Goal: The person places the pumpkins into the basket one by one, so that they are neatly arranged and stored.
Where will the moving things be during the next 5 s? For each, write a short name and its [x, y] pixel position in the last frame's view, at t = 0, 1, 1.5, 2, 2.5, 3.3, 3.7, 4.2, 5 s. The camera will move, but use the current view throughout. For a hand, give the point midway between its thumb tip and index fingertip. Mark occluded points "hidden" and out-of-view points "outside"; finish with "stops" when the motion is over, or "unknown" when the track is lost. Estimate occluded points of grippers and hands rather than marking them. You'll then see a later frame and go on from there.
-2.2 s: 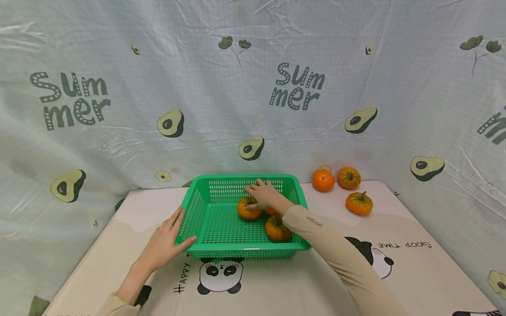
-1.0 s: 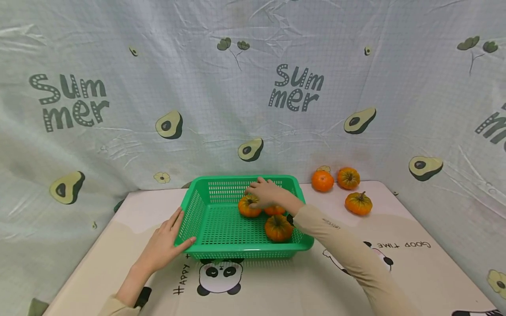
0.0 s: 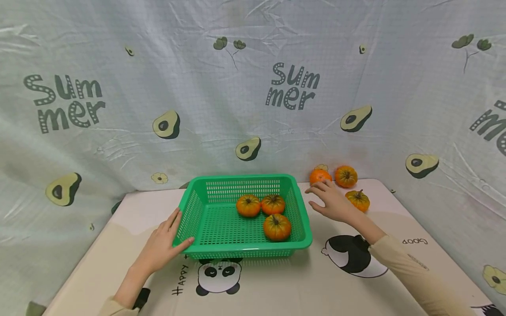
small orange pumpkin: [357, 202] [357, 202] [355, 201] [355, 201] [354, 201] [355, 202] [354, 201] [344, 200] [327, 201]
right hand: [302, 198] [352, 185] [352, 188] [349, 194] [346, 196] [347, 196] [345, 196] [335, 197] [318, 198]

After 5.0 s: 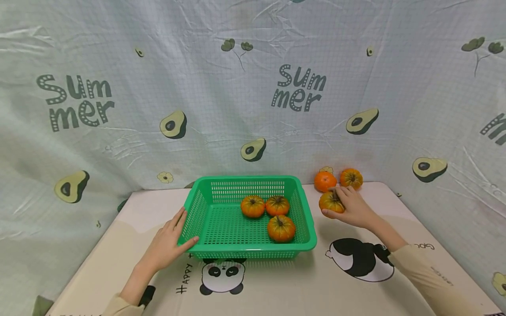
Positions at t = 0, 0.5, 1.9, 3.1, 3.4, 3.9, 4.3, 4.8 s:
small orange pumpkin: [332, 204] [321, 204] [279, 204] [249, 204] [250, 212] [255, 222] [254, 225] [250, 228]
right hand: [323, 200] [309, 202] [268, 205] [235, 207] [238, 216] [244, 225] stops

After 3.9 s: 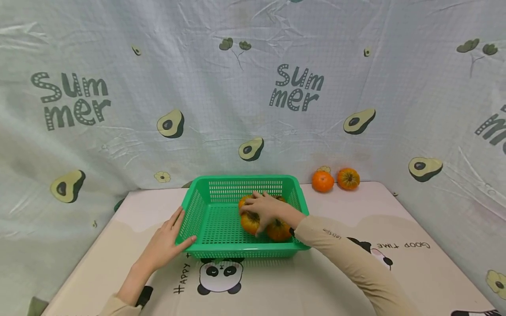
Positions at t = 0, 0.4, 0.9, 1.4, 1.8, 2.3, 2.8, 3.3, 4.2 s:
right hand: [242, 224] [241, 227] [241, 225] [240, 211] [260, 196] [294, 187] [313, 182] [320, 175] [317, 176]

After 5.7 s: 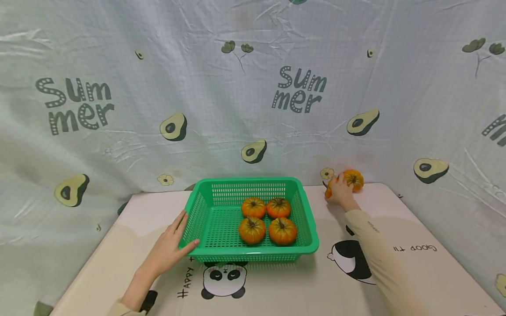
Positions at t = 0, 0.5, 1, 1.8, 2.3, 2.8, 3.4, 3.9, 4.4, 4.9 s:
small orange pumpkin: [335, 190] [336, 192] [335, 193] [330, 192] [321, 189] [311, 183] [289, 182] [266, 181] [252, 181] [247, 189]
right hand: [325, 187] [325, 190] [324, 191] [320, 189] [311, 187] [300, 181] [277, 182] [253, 179] [240, 178] [235, 187]

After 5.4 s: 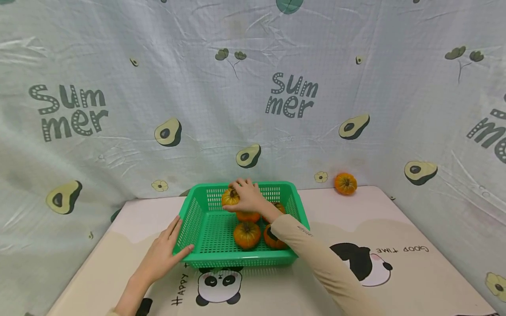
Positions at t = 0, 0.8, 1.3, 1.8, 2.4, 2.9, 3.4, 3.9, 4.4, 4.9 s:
small orange pumpkin: [232, 199] [224, 210] [224, 214] stops
right hand: [220, 197] [213, 207] [216, 211] [216, 203] [252, 183] [314, 176] [337, 181] [337, 186] [336, 189] [330, 186]

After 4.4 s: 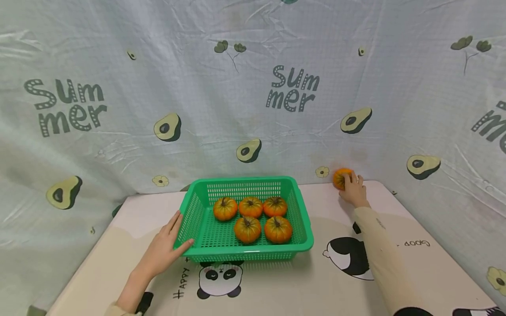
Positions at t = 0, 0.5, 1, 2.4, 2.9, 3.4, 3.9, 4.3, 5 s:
small orange pumpkin: [343, 179] [338, 181] [340, 181] [349, 187] [344, 187] [336, 189] [324, 188] [320, 188] [288, 189]
right hand: [337, 184] [331, 181] [333, 182] [342, 185] [337, 185] [328, 189] [316, 187] [312, 187] [279, 188]

